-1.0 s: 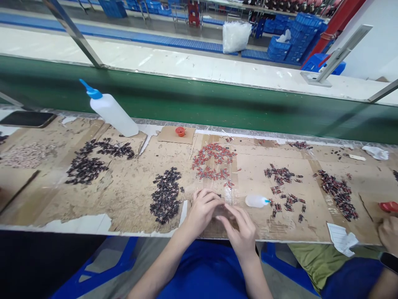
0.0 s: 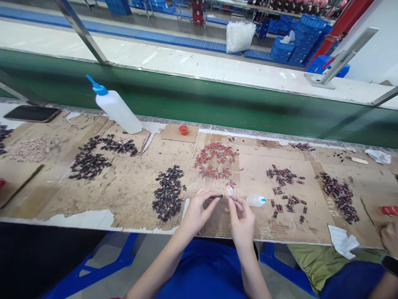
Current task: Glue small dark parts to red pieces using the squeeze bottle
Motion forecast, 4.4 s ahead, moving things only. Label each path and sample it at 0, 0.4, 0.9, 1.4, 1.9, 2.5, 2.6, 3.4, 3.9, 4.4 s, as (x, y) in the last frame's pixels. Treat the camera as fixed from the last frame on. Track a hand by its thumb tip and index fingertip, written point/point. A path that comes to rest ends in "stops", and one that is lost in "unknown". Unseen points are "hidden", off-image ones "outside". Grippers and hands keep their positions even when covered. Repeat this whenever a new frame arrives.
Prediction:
small squeeze bottle with teal nozzle: (256, 201) (256, 201) (256, 201) (256, 201) (256, 201) (256, 201) (256, 201) (254, 204) (244, 202) (244, 201)
small dark part: (221, 196) (224, 196) (223, 197) (222, 199) (224, 198) (281, 204) hidden hidden hidden hidden
small red piece: (228, 197) (225, 196) (224, 197) (222, 199) (225, 198) (282, 204) hidden hidden hidden hidden
left hand: (218, 198)/(222, 196) (221, 200)/(226, 198) (223, 201)/(225, 200) (219, 199)/(224, 200) (221, 201)/(225, 201) (189, 188)/(197, 186) (183, 189)/(191, 190) (218, 203)/(220, 202) stops
right hand: (229, 200)/(228, 198) (226, 197)/(224, 195) (225, 199)/(225, 195) (223, 201)/(219, 198) (225, 203)/(224, 196) (279, 213)/(284, 205) (272, 210)/(278, 197) (254, 200)/(255, 200) (243, 197)/(242, 200) (243, 196)/(243, 201)

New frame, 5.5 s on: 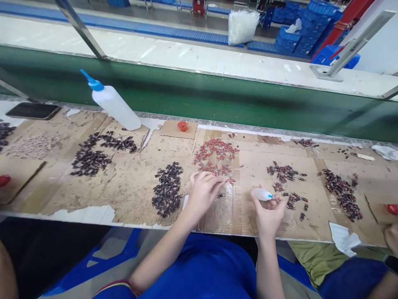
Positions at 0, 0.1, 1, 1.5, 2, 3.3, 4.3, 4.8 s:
small squeeze bottle with teal nozzle: (262, 194) (260, 194) (261, 194) (261, 194) (261, 194) (261, 194) (269, 200) (249, 201)
small dark part: (220, 195) (220, 195) (221, 196) (223, 198) (223, 198) (292, 207) hidden hidden
small red piece: hidden hidden (229, 194) (225, 198) (225, 198) (293, 207) hidden hidden
left hand: (222, 184)/(224, 185) (226, 181)/(227, 183) (217, 196)/(222, 195) (219, 196)/(223, 199) (221, 196)/(224, 199) (191, 183)/(191, 176) (182, 168)/(187, 171) (217, 199)/(219, 195)
right hand: (252, 192)/(272, 199) (251, 194)/(272, 199) (230, 197)/(227, 195) (225, 198)/(224, 199) (225, 199)/(223, 199) (288, 211)/(292, 200) (265, 202)/(269, 199) (247, 196)/(246, 200)

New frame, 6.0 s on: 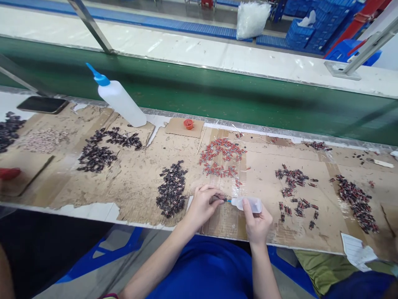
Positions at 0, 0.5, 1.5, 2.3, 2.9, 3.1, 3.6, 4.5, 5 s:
small squeeze bottle with teal nozzle: (246, 204) (265, 194) (265, 204) (265, 204) (265, 204) (265, 204) (265, 204) (261, 207) (245, 203)
small dark part: (225, 199) (224, 198) (230, 201) (229, 201) (229, 200) (230, 203) (285, 209) hidden hidden
small red piece: hidden hidden (234, 201) (231, 201) (231, 200) (232, 203) (286, 209) hidden hidden
left hand: (221, 201)/(225, 198) (223, 200)/(224, 196) (227, 199)/(232, 201) (227, 200)/(232, 201) (228, 201)/(231, 201) (230, 205)/(233, 204) (185, 179)/(191, 178) (222, 205)/(226, 201) (219, 199)/(222, 197)
right hand: (243, 200)/(241, 204) (257, 197)/(270, 197) (233, 203)/(232, 199) (232, 201)/(231, 202) (231, 201)/(231, 197) (233, 208)/(229, 203) (283, 215)/(291, 206) (255, 206)/(256, 199) (240, 200)/(239, 201)

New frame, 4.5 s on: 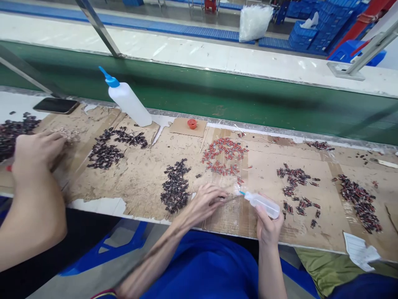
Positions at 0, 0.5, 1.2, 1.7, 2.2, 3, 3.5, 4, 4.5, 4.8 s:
small squeeze bottle with teal nozzle: (262, 204) (246, 200) (245, 200) (260, 198) (268, 193) stops
small dark part: (224, 199) (224, 196) (224, 196) (223, 195) (224, 196) (219, 190) (220, 188) (221, 192) (222, 193) (227, 198)
small red piece: (240, 181) (240, 181) (240, 181) (240, 181) (240, 181) (238, 180) (224, 189) (223, 192) (223, 193) (228, 198)
left hand: (223, 203)/(228, 198) (221, 196)/(224, 194) (222, 196)/(223, 195) (222, 196)/(223, 195) (221, 194)/(224, 195) (217, 191)/(221, 190) (217, 190)/(222, 187) (219, 191)/(224, 192) (219, 194)/(224, 194) (227, 200)/(231, 199)
right hand: (256, 203)/(258, 196) (241, 197)/(240, 198) (240, 198)/(239, 199) (255, 195)/(257, 196) (258, 203)/(279, 209) (241, 181)/(238, 181) (229, 191)/(223, 191) (224, 194)/(221, 191) (224, 194)/(223, 193) (230, 200)/(228, 196)

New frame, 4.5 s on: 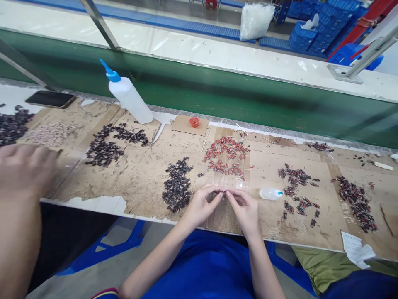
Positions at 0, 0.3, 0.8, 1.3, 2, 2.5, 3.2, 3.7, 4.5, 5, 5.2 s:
small squeeze bottle with teal nozzle: (271, 194) (271, 194) (271, 194) (268, 195) (251, 196) (250, 195) (259, 195) (265, 195) stops
left hand: (222, 194)/(227, 193) (230, 199)/(234, 199) (203, 175)/(207, 171) (228, 192)/(234, 193) (224, 193)/(226, 185) (223, 194)/(227, 189) (223, 194)/(227, 186) (210, 166)/(216, 167) (227, 196)/(236, 193) (230, 192)/(231, 185) (233, 196)/(234, 195)
right hand: (227, 194)/(225, 192) (233, 200)/(231, 196) (272, 201)/(285, 193) (258, 198)/(266, 198) (247, 192)/(248, 196) (246, 190)/(246, 193) (256, 190)/(257, 191) (254, 193)/(274, 196) (240, 198)/(239, 196) (237, 198)/(234, 201) (237, 198)/(234, 203)

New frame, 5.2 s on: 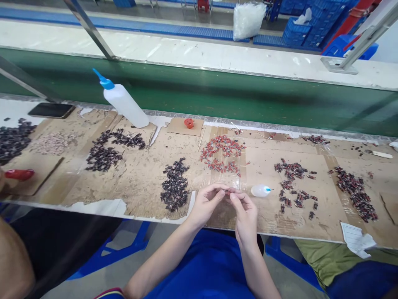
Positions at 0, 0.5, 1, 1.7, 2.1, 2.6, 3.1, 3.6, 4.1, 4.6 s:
small squeeze bottle with teal nozzle: (261, 191) (261, 191) (261, 191) (261, 191) (261, 191) (261, 191) (264, 194) (261, 194) (249, 194) (250, 195)
small dark part: (225, 191) (226, 194) (227, 193) (227, 193) (255, 202) hidden hidden hidden hidden hidden
small red piece: (228, 192) (227, 194) (228, 193) (228, 193) (255, 202) hidden hidden hidden hidden hidden
left hand: (227, 191)/(229, 190) (223, 193)/(227, 192) (225, 197)/(228, 191) (228, 196)/(226, 190) (252, 208)/(259, 205) (189, 169)/(192, 169) (183, 166)/(187, 167) (225, 191)/(228, 190) stops
right hand: (232, 193)/(230, 198) (229, 195)/(227, 198) (229, 197)/(225, 198) (230, 197)/(229, 198) (252, 207)/(253, 202) (262, 200)/(274, 187) (255, 198)/(262, 193) (262, 191)/(258, 196) (247, 192)/(246, 197) (249, 190)/(246, 195)

